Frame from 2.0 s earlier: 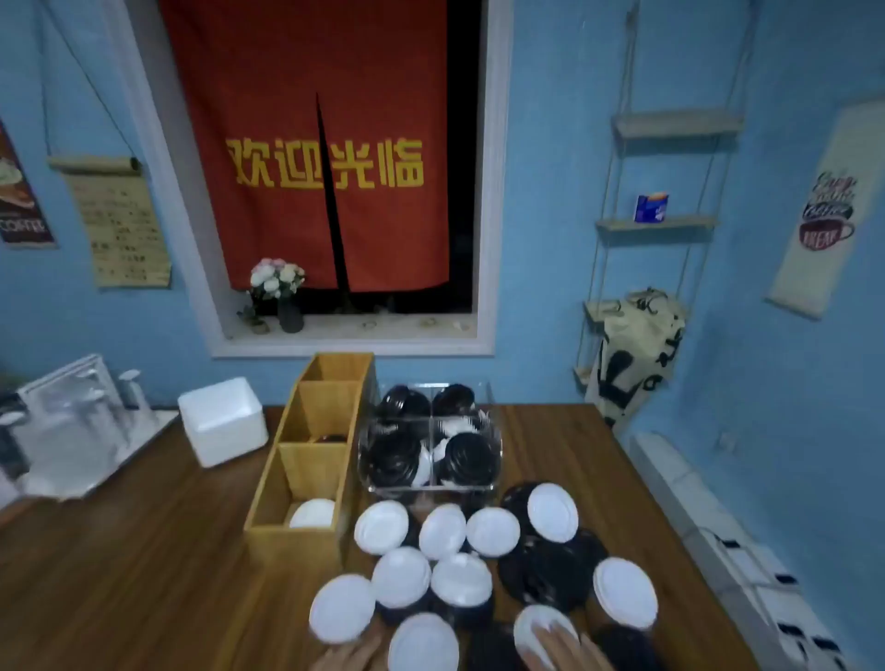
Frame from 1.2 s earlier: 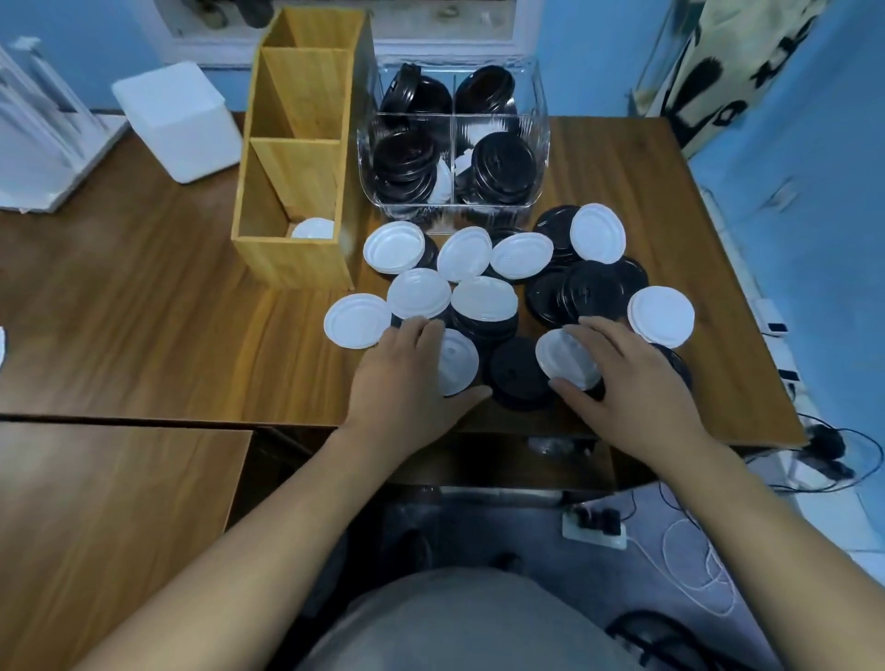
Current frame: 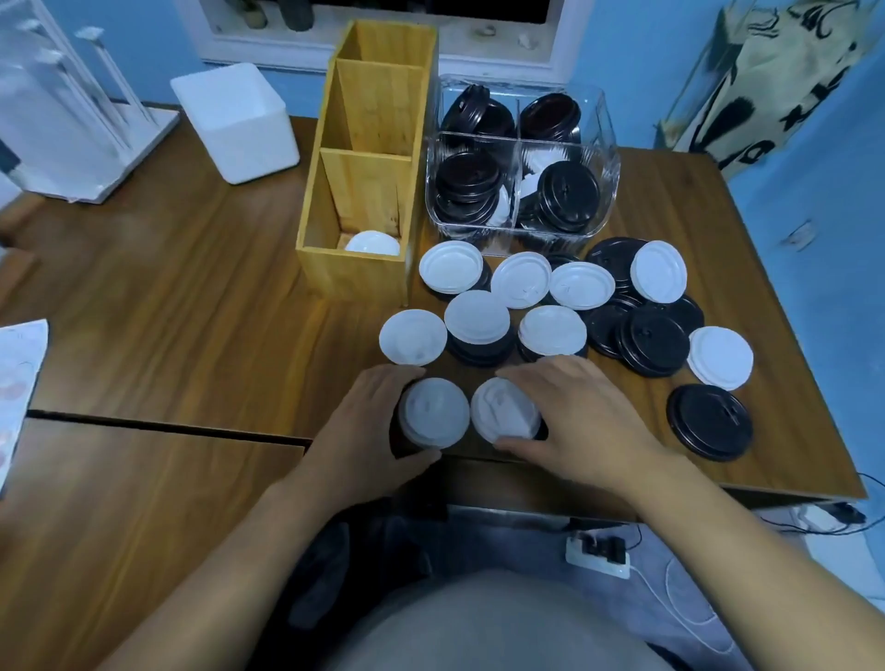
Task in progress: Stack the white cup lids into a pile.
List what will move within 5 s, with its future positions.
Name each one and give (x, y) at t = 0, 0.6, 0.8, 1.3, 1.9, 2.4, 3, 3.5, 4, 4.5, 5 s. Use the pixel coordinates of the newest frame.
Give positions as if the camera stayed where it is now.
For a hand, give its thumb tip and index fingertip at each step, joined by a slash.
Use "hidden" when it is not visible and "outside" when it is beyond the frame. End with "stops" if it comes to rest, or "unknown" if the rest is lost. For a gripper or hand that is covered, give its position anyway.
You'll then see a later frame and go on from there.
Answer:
white cup lid: (505, 412) (447, 413) (445, 414) (443, 414) (371, 400) (383, 402) (383, 406) hidden hidden hidden hidden
white cup lid: (413, 338) (413, 338) (413, 338) (413, 338) (421, 343) (446, 405) (425, 396) (395, 406) (398, 406) (419, 387) (400, 394)
white cup lid: (477, 317) (477, 317) (477, 317) (477, 317) (477, 317) (477, 317) (477, 317) (477, 317) (477, 317) (472, 315) (433, 383)
left hand: (437, 454)/(423, 374) (444, 446)/(429, 375) (441, 444)/(427, 376) (439, 447)/(427, 378) (370, 437)/(360, 367) (384, 439)/(375, 372) (389, 441)/(381, 371) (393, 440)/(383, 368) (391, 439)/(385, 372) (414, 418)/(401, 353) (414, 419)/(407, 349)
right hand: (499, 445)/(503, 374) (458, 437)/(428, 386) (446, 439)/(424, 388) (433, 446)/(426, 389) (431, 354)/(431, 355) (439, 379)/(415, 360) (426, 436)/(412, 370) (386, 435)/(372, 392) (378, 442)/(379, 373) (457, 325)/(493, 292) (439, 412)/(418, 349)

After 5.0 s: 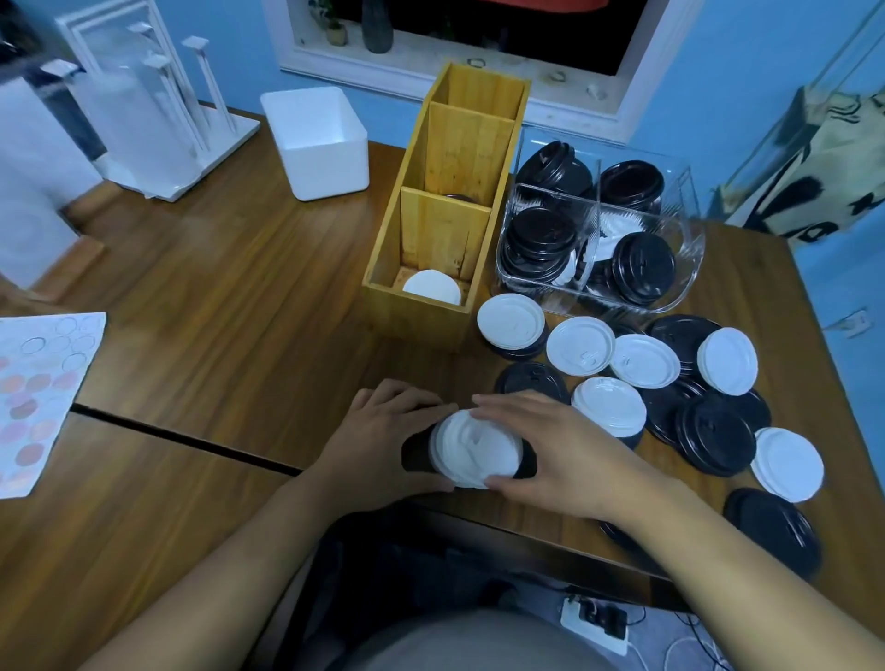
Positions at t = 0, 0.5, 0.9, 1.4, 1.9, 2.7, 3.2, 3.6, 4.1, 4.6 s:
white cup lid: (610, 405) (610, 405) (610, 405) (610, 405) (610, 405) (595, 428) (493, 458) (490, 459) (478, 443) (388, 371)
black cup lid: (622, 537) (622, 537) (622, 537) (622, 537) (622, 537) (622, 537) (622, 537) (622, 537) (622, 537) (619, 501)
left hand: (457, 481)/(456, 402) (464, 482)/(458, 403) (463, 481)/(462, 407) (469, 494)/(467, 412) (482, 486)/(475, 415) (487, 500)/(488, 413) (485, 500)/(481, 409) (489, 501)/(482, 405) (477, 481)/(472, 395) (391, 406)/(383, 334)
right hand: (487, 481)/(472, 408) (468, 479)/(459, 418) (473, 469)/(459, 416) (471, 493)/(472, 428) (490, 481)/(490, 418) (585, 454)/(604, 398) (493, 486)/(478, 427) (485, 484)/(474, 428) (474, 477)/(480, 410) (579, 514)/(577, 475)

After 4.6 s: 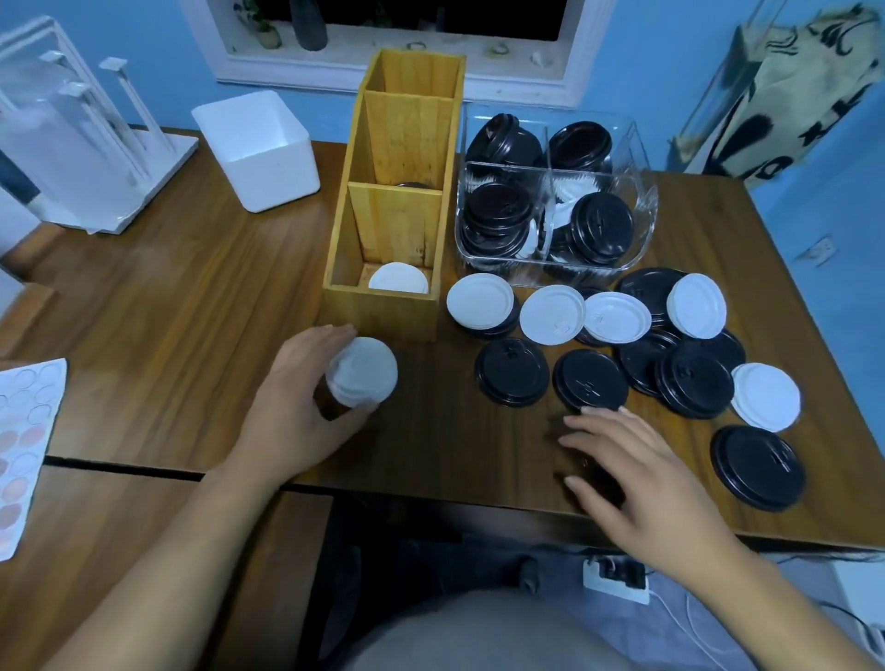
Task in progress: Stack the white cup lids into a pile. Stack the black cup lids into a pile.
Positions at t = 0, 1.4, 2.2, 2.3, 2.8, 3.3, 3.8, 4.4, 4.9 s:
black cup lid: (603, 459) (547, 453) hidden hidden hidden hidden hidden hidden hidden
black cup lid: (589, 380) (595, 454) (570, 462) (569, 461) (530, 440) (531, 438) hidden hidden hidden
black cup lid: (512, 371) (512, 371) (512, 371) (512, 371) (588, 394) (595, 419) (521, 436) (528, 442) (619, 461)
left hand: (371, 405)/(351, 334) (559, 504)/(537, 395) (545, 504)/(537, 412) (544, 500)/(536, 413) (519, 477)/(500, 388) (526, 488)/(512, 392) (526, 486)/(507, 377) (529, 486)/(514, 398) (629, 498)/(604, 413)
right hand: (570, 479)/(563, 441) (552, 491)/(566, 422) (546, 504)/(542, 433) (544, 504)/(541, 431) (600, 445)/(586, 398) (586, 450)/(585, 375) (507, 464)/(519, 396) (511, 460)/(522, 404) (728, 473)/(759, 443)

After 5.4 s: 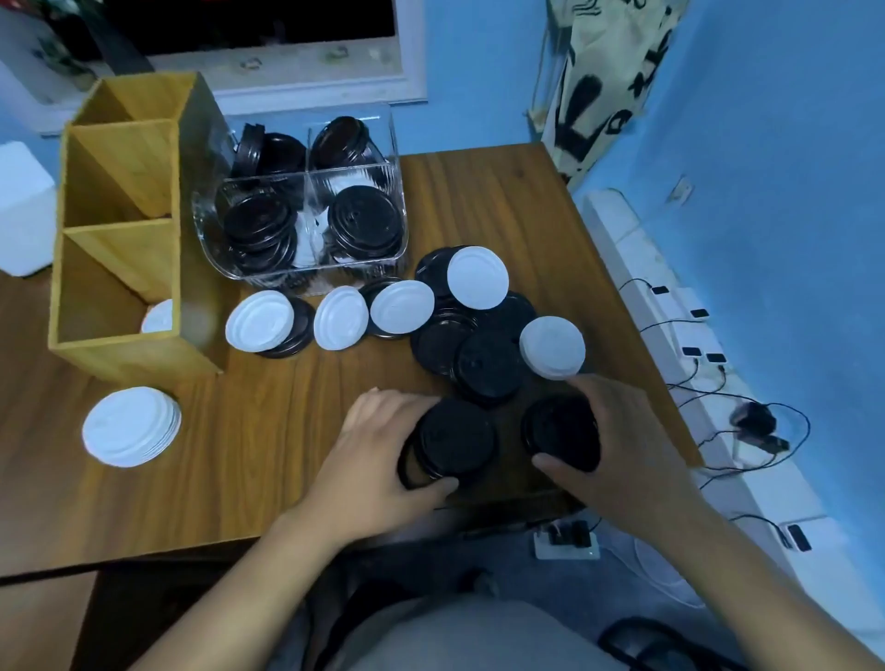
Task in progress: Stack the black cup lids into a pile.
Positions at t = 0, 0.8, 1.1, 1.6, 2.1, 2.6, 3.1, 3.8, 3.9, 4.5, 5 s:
black cup lid: (560, 432) (458, 434) (454, 439) (452, 438) (455, 437) hidden hidden hidden hidden hidden hidden
black cup lid: (488, 365) (488, 365) (488, 365) (488, 365) (490, 361) (451, 435) (446, 434) (452, 437) (451, 434) (443, 437) (444, 436)
black cup lid: (441, 343) (441, 343) (441, 343) (441, 343) (441, 343) (441, 343) (441, 343) (461, 363) (485, 374) (534, 425) (540, 431)
left hand: (454, 478)/(443, 403) (452, 484)/(427, 389) (454, 487)/(436, 404) (456, 486)/(435, 401) (457, 484)/(436, 400) (457, 488)/(437, 404) (462, 482)/(434, 397) (456, 483)/(425, 401) stops
right hand: (541, 459)/(569, 377) (456, 479)/(428, 414) (446, 467)/(428, 416) (474, 400)/(471, 359) (466, 394)/(476, 329) (427, 472)/(437, 402) (423, 468)/(437, 401) (484, 378)/(475, 366) (518, 377)/(507, 366) (561, 465)/(561, 414) (541, 464)/(511, 398)

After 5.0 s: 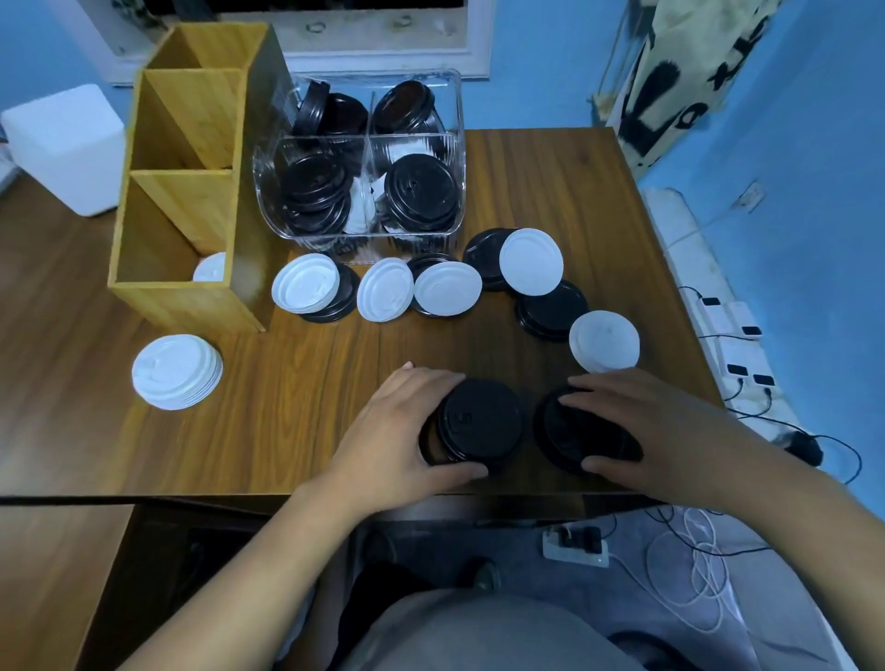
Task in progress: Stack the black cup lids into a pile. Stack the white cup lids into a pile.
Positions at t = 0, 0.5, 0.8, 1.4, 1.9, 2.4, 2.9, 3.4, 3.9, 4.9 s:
white cup lid: (176, 369) (176, 369) (176, 369) (176, 369) (160, 361) (164, 363) (153, 362) stops
white cup lid: (306, 284) (306, 284) (306, 284) (306, 284) (306, 284) (306, 284) (297, 283) (370, 366) (364, 383) (364, 386)
white cup lid: (384, 289) (384, 289) (384, 289) (384, 289) (384, 289) (384, 289) (384, 289) (384, 289) (378, 290) (440, 393)
black cup lid: (478, 422) (461, 425) hidden hidden hidden hidden hidden hidden hidden hidden
black cup lid: (581, 430) (511, 427) (483, 424) (481, 425) (363, 395) (233, 359) stops
left hand: (488, 468)/(466, 380) (488, 473)/(467, 383) (483, 478)/(466, 385) (485, 477)/(463, 386) (242, 409)/(213, 364) (172, 400)/(158, 363) (183, 410)/(158, 364) (332, 431)/(328, 369) (368, 420)/(356, 367) (374, 424)/(346, 355)
right hand: (580, 464)/(554, 391) (502, 467)/(499, 382) (469, 461)/(466, 374) (471, 462)/(460, 376) (350, 424)/(350, 368) (215, 389)/(227, 346) (307, 307)/(309, 295) (390, 357)/(391, 351) (402, 317)/(380, 278) (422, 420)/(456, 359)

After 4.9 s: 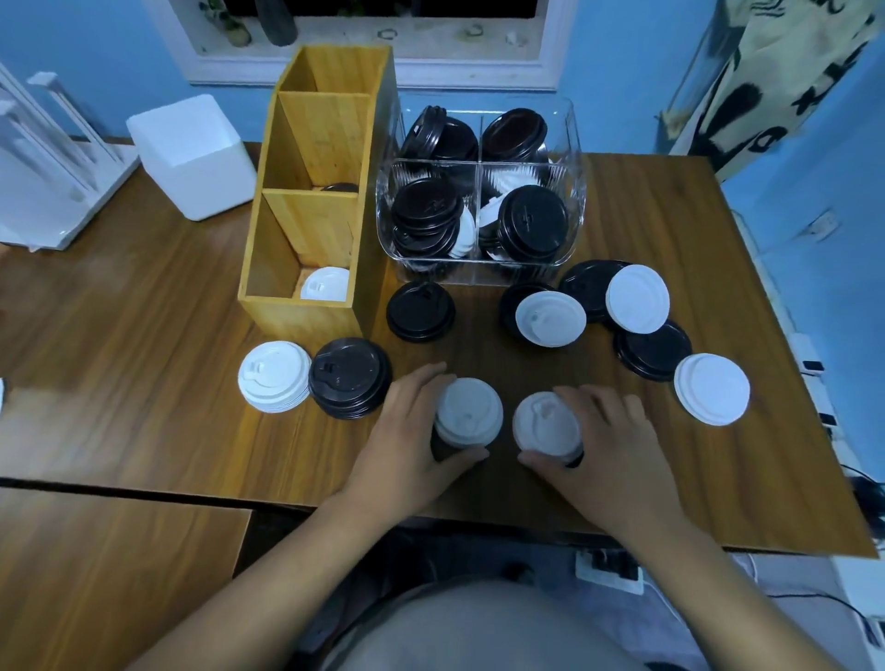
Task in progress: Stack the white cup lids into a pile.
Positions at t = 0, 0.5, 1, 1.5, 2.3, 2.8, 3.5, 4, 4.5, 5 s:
white cup lid: (546, 426) (543, 420) (491, 441) (483, 443) (487, 451) (485, 453) (482, 456) hidden hidden hidden
white cup lid: (550, 318) (550, 318) (550, 318) (550, 318) (500, 401) (492, 439) (513, 427) (497, 442) (495, 430) (516, 419)
left hand: (479, 451)/(453, 380) (487, 460)/(461, 380) (480, 471)/(462, 369) (493, 487)/(474, 394) (487, 472)/(469, 379) (482, 481)/(475, 391) (493, 484)/(473, 387) (494, 484)/(474, 385) (496, 467)/(480, 387) (512, 454)/(505, 375)
right hand: (528, 453)/(560, 392) (537, 455)/(542, 378) (498, 469)/(465, 402) (486, 478)/(460, 404) (541, 387)/(520, 371) (503, 413)/(482, 396) (513, 460)/(507, 390) (500, 471)/(474, 408) (523, 443)/(522, 381) (599, 349)/(618, 301)

